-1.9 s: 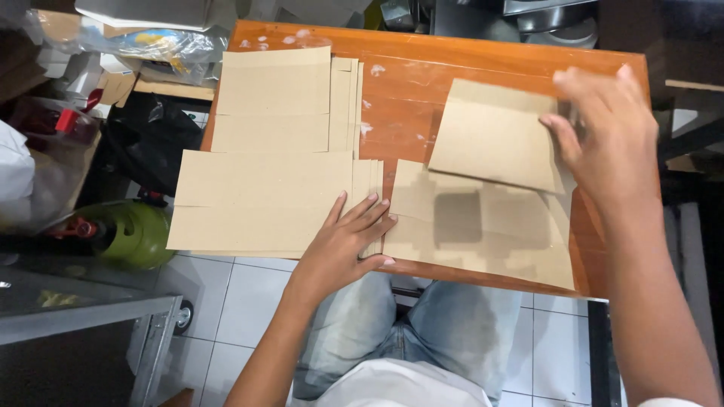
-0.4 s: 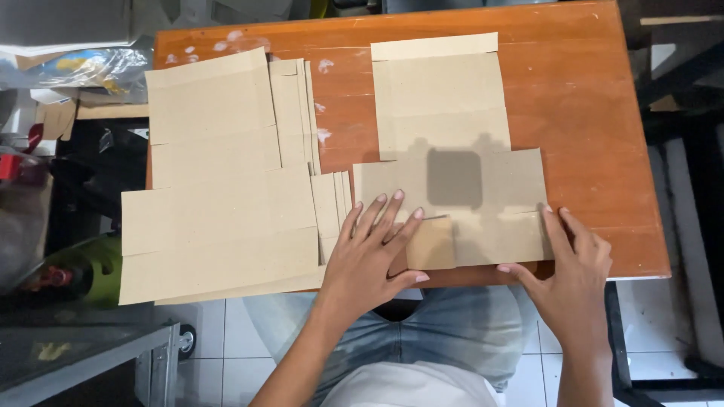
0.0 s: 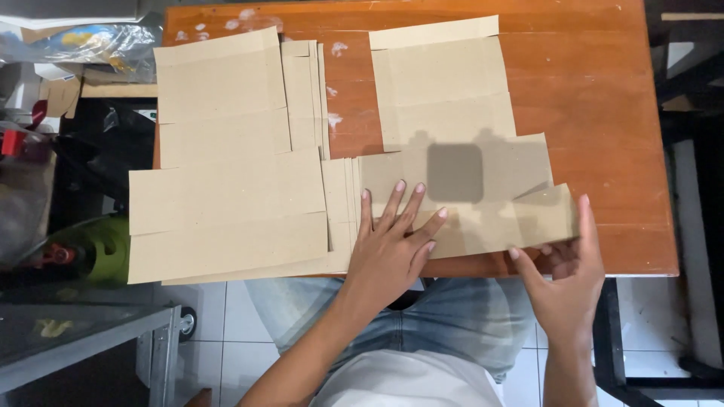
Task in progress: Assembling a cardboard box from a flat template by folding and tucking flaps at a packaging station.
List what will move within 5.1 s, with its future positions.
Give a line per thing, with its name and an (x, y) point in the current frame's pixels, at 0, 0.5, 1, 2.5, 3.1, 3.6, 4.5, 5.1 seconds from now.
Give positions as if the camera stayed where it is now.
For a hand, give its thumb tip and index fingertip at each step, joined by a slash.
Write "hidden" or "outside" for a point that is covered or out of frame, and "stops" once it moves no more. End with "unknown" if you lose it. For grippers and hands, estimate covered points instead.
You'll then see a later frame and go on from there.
left hand: (431, 242)/(448, 210) (441, 252)/(445, 213) (455, 255)/(456, 221) (477, 246)/(488, 217) (476, 249)/(483, 219) (453, 215)/(450, 151) (416, 176)/(450, 150) (387, 204)/(373, 155)
right hand: (514, 251)/(583, 198) (465, 261)/(475, 227) (508, 229)/(498, 221) (517, 240)/(549, 232) (518, 245)/(538, 241) (440, 285)/(440, 252) (416, 259)/(421, 237) (420, 225)/(420, 184)

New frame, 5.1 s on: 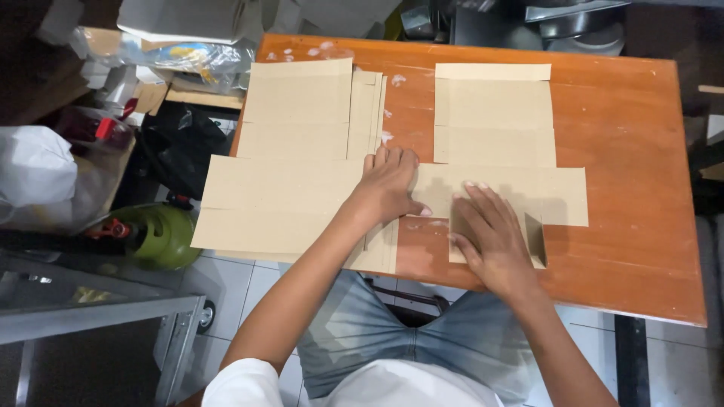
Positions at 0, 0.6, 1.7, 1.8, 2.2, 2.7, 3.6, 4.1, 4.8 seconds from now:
brown cardboard box template: (496, 165) (499, 163) (491, 166) (489, 167) (488, 169) (480, 165) (484, 167) (485, 175) (477, 169)
left hand: (422, 214)/(415, 169) (457, 187)/(466, 154) (459, 177)/(472, 142) (459, 176)/(469, 136) (448, 206)/(452, 182) (474, 278)/(469, 232) (474, 279)/(470, 233) (459, 277)/(459, 244) (462, 276)/(453, 244)
right hand: (449, 236)/(454, 199) (443, 233)/(463, 214) (453, 226)/(458, 226) (462, 225)/(465, 221) (465, 202)/(477, 207) (449, 191)/(473, 199) (449, 192)/(467, 202) (565, 190)/(586, 184) (493, 224)/(495, 198)

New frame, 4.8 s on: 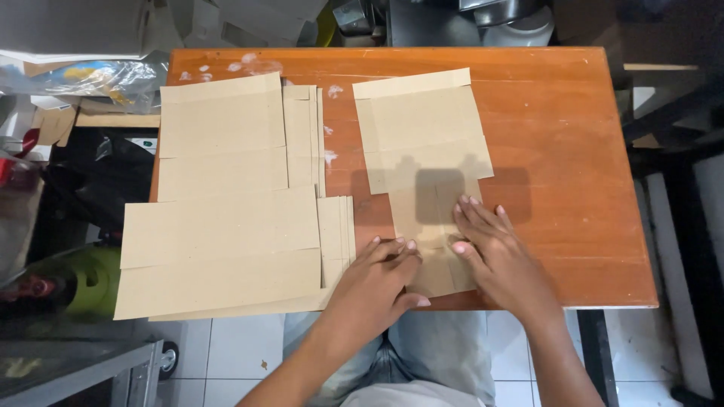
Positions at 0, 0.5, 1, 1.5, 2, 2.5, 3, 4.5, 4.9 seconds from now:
left hand: (429, 302)/(416, 266) (488, 178)/(485, 130) (481, 185)/(489, 132) (483, 181)/(490, 134) (486, 180)/(496, 135) (376, 172)/(361, 169) (393, 167)/(402, 144) (482, 137)/(489, 94) (483, 141)/(485, 106)
right hand: (453, 241)/(453, 209) (463, 237)/(455, 217) (448, 232)/(478, 197) (465, 251)/(485, 223) (473, 251)/(482, 238) (459, 168)/(488, 139) (464, 164)/(459, 148) (473, 168)/(471, 168) (472, 174)/(475, 194)

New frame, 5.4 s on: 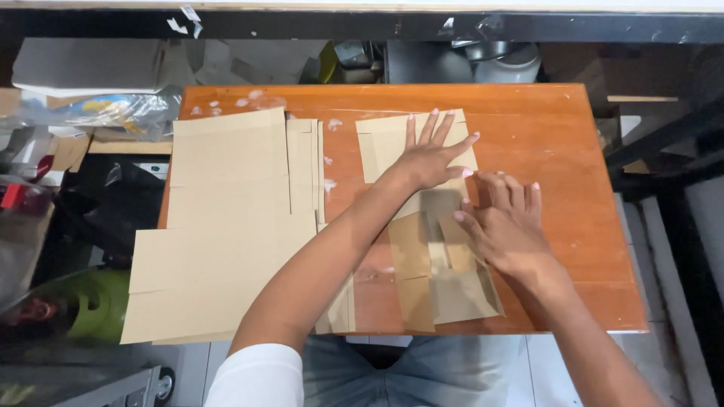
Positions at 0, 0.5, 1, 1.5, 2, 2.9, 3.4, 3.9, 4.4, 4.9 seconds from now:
left hand: (472, 171)/(475, 138) (441, 146)/(459, 120) (398, 198)/(394, 147) (393, 181)/(393, 151) (391, 184)/(383, 130) (391, 185)/(392, 156) (422, 153)/(424, 142) (457, 133)/(461, 103) stops
right hand: (455, 213)/(460, 218) (463, 218)/(466, 222) (439, 216)/(456, 214) (416, 238)/(421, 230) (415, 213)/(401, 213) (460, 159)/(470, 133) (459, 167)/(450, 154) (455, 176)/(461, 147) (457, 182)/(465, 185) (459, 196)/(471, 201)

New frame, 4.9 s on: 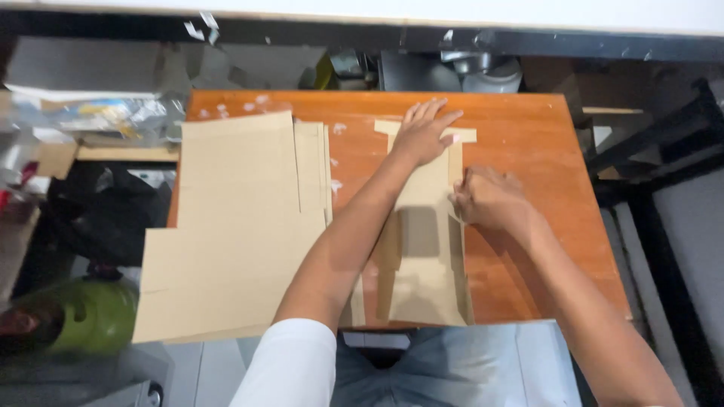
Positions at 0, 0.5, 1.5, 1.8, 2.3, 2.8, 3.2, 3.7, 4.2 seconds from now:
brown cardboard box template: (424, 217) (423, 218) (436, 213) (431, 210) (428, 213) (432, 203) (432, 207) (426, 222) (429, 227)
left hand: (454, 138)/(460, 115) (379, 159)/(375, 148) (373, 138)/(365, 136) (375, 136)/(374, 132) (389, 155)/(389, 153) (389, 165)/(389, 160) (392, 134)/(379, 102) (396, 129)/(398, 121) (397, 135)/(398, 129)
right hand: (458, 197)/(468, 202) (455, 178)/(460, 184) (476, 148)/(471, 126) (482, 130)/(460, 131) (460, 138)/(457, 141) (456, 154)/(459, 155) (474, 132)/(481, 103) (479, 129)/(476, 138) (468, 130)/(469, 133)

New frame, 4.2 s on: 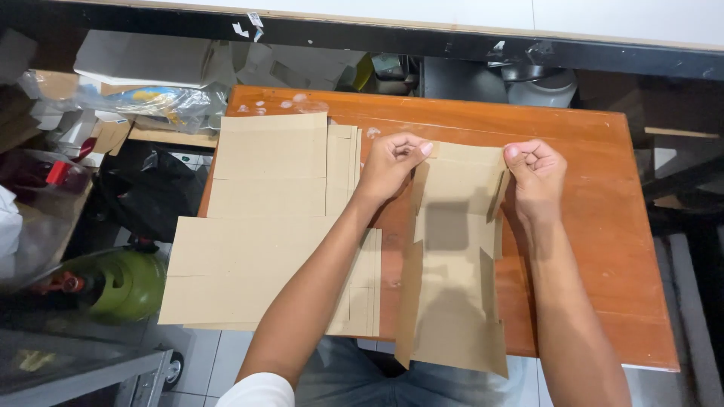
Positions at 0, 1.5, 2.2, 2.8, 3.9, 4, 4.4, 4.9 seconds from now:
brown cardboard box template: (455, 246) (447, 251) (450, 253) (453, 264) (498, 260) (514, 273) (496, 278) (470, 247)
left hand: (431, 146)/(432, 140) (418, 164)/(428, 137) (407, 151)/(426, 143) (395, 377)/(420, 287) (441, 349)/(450, 312) (461, 397)/(477, 359) (468, 215)/(408, 149) (419, 205)/(419, 144)
right hand: (510, 146)/(511, 148) (493, 164)/(497, 152) (489, 175)/(490, 148) outside/(520, 309) (524, 140)/(518, 137) (495, 140)/(490, 138) (478, 194)/(490, 138) (513, 216)/(514, 151)

